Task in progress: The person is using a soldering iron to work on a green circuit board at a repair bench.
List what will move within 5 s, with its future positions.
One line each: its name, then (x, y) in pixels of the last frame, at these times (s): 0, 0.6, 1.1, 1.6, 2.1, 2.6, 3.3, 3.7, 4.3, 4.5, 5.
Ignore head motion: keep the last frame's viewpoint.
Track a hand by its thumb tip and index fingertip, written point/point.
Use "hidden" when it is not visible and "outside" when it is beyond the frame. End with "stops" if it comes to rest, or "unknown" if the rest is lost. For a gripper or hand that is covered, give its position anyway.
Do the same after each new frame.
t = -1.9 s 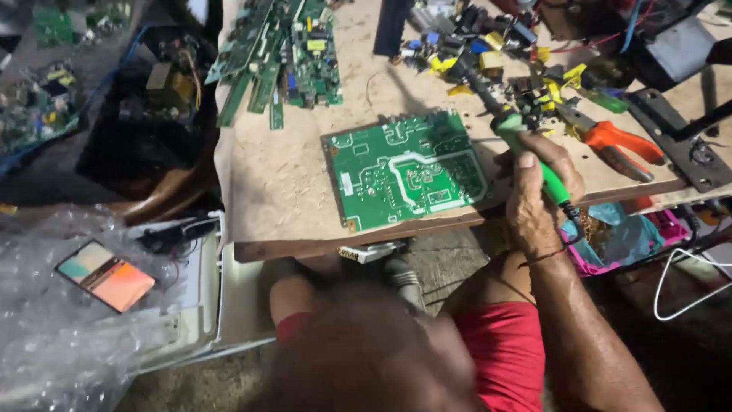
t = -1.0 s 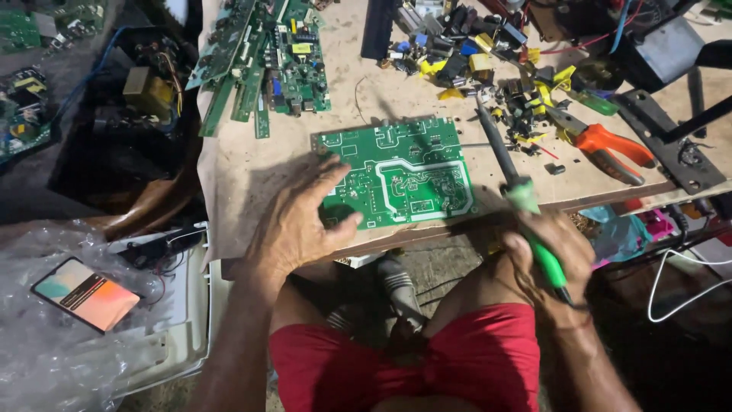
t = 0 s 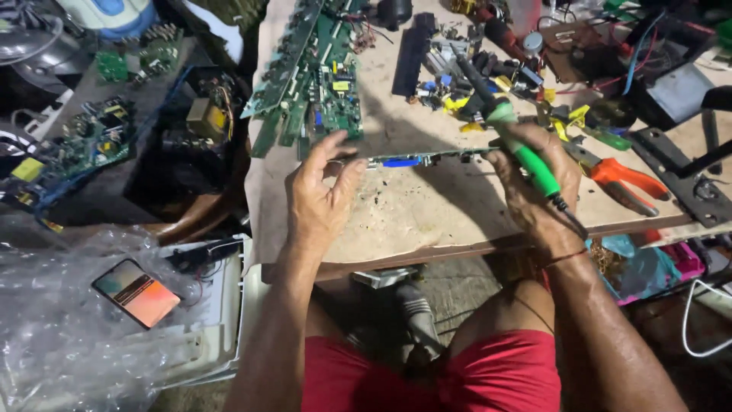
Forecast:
green circuit board with white markings: (421, 158) (418, 137) (415, 132) (430, 177) (422, 193) (414, 190) (407, 188) (409, 190) (403, 186) stops
green-handled soldering iron: (501, 117) (502, 83) (498, 76) (519, 141) (507, 167) (501, 165) (513, 185) (455, 267) (442, 269) (440, 273) (435, 269)
left hand: (367, 166)/(349, 136) (370, 171)/(345, 148) (372, 153)/(329, 138) (377, 185)/(364, 173) (367, 207)/(368, 194) (373, 211)/(359, 164) (362, 209)/(364, 170) (348, 210)/(363, 171) (358, 208)/(361, 171) (374, 206)/(360, 175) (380, 208)/(361, 173)
right hand: (494, 153)/(512, 125) (492, 110)/(513, 83) (487, 111)/(508, 83) (507, 181)/(528, 151) (487, 200)/(510, 168) (478, 202)/(502, 165) (502, 226)/(514, 203) (469, 303)/(475, 286) (455, 306)/(461, 285) (453, 310)/(458, 288) (447, 307)/(450, 284)

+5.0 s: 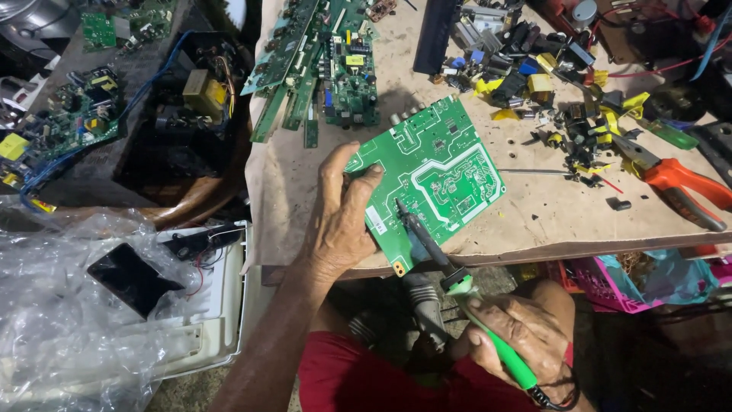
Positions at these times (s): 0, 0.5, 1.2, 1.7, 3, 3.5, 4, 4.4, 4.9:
green-handled soldering iron: (460, 285) (459, 285) (458, 282) (456, 283) (475, 283) (469, 282) (460, 289) (454, 287) (449, 281)
left hand: (397, 208)/(378, 170) (392, 205)/(378, 171) (391, 205)/(377, 172) (383, 201)/(375, 174) (370, 194)/(345, 144) (362, 210)/(362, 139) (360, 169)/(334, 126) (370, 167)/(333, 124) (366, 167)/(335, 124)
right hand: (472, 331)/(477, 305) (472, 329)/(476, 303) (469, 324)/(471, 304) (484, 321)/(478, 316) (493, 327)/(498, 304) (485, 319)/(485, 297) (481, 328)/(474, 323) (470, 326)/(474, 303) (460, 325)/(463, 300)

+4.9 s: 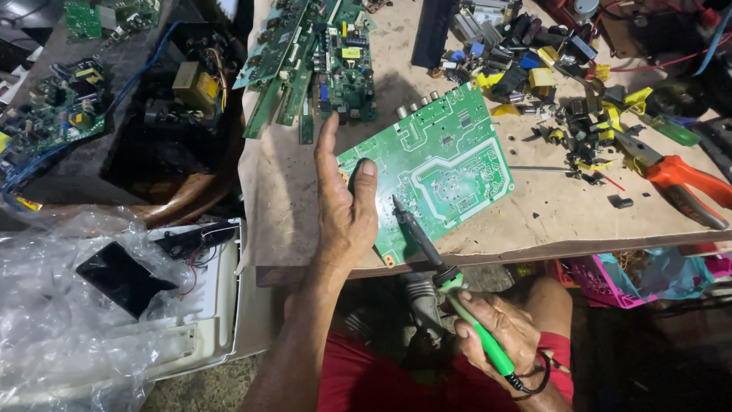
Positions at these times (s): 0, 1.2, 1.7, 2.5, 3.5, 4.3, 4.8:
right hand: (462, 325)/(465, 300) (471, 310)/(470, 285) (471, 310)/(470, 282) (479, 317)/(479, 288) (474, 312)/(474, 285) stops

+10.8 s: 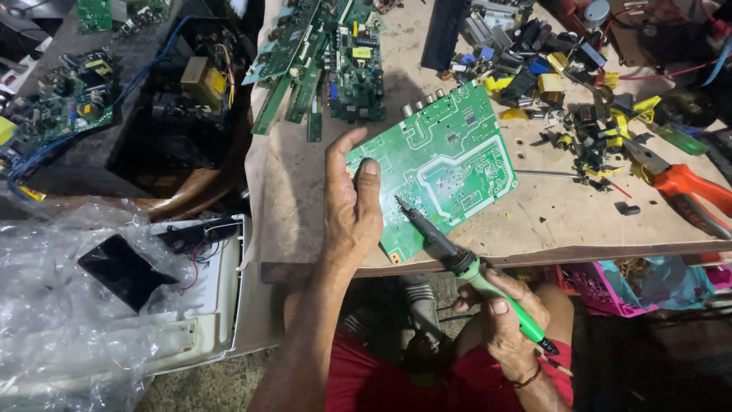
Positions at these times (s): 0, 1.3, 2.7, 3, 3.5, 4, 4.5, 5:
green-handled soldering iron: (467, 267) (471, 270) (463, 271) (461, 270) (462, 271) (463, 270) (467, 270) (537, 194)
left hand: (368, 163)/(362, 132) (364, 163)/(360, 133) (362, 162)/(357, 132) (362, 163)/(359, 134) (363, 163)/(358, 133) (363, 163)/(357, 133) (363, 163)/(357, 132) (343, 155)/(344, 135)
right hand: (496, 303)/(486, 276) (501, 304)/(495, 277) (489, 305)/(484, 281) (487, 306)/(483, 281) (487, 304)/(483, 280) (489, 306)/(485, 281) (494, 307)/(490, 283) (508, 228)/(523, 210)

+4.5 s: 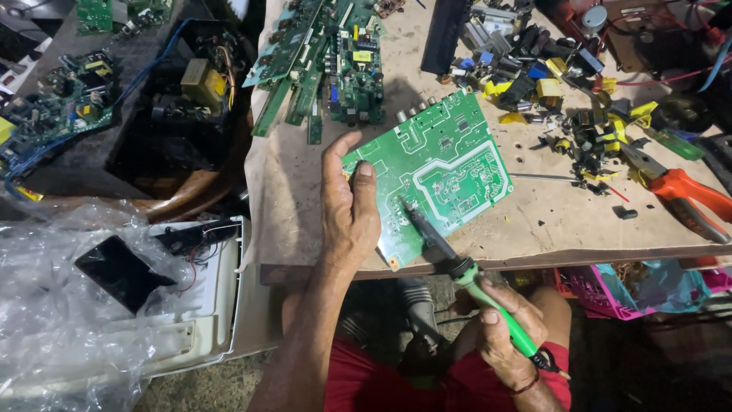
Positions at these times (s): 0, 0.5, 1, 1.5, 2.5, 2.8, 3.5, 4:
green circuit board with white markings: (428, 176) (427, 178) (458, 188) (455, 172) (440, 212) (419, 212) (420, 213) (414, 204)
green-handled soldering iron: (465, 272) (536, 198) (593, 131) (590, 93) (548, 178) (511, 184) (498, 199) (495, 278)
left hand: (363, 165)/(357, 135) (343, 157)/(344, 137) (349, 179)/(387, 189) (394, 205)/(352, 175) (399, 220)/(385, 185) (392, 227)/(358, 159) (398, 246)/(370, 175) (386, 232)/(365, 183)
right hand: (492, 310)/(488, 285) (507, 231)/(522, 213) (571, 192)/(597, 157) (588, 143)/(609, 111) (545, 233)/(559, 202) (507, 230)/(526, 204) (491, 247)/(507, 218) (503, 318)/(501, 288)

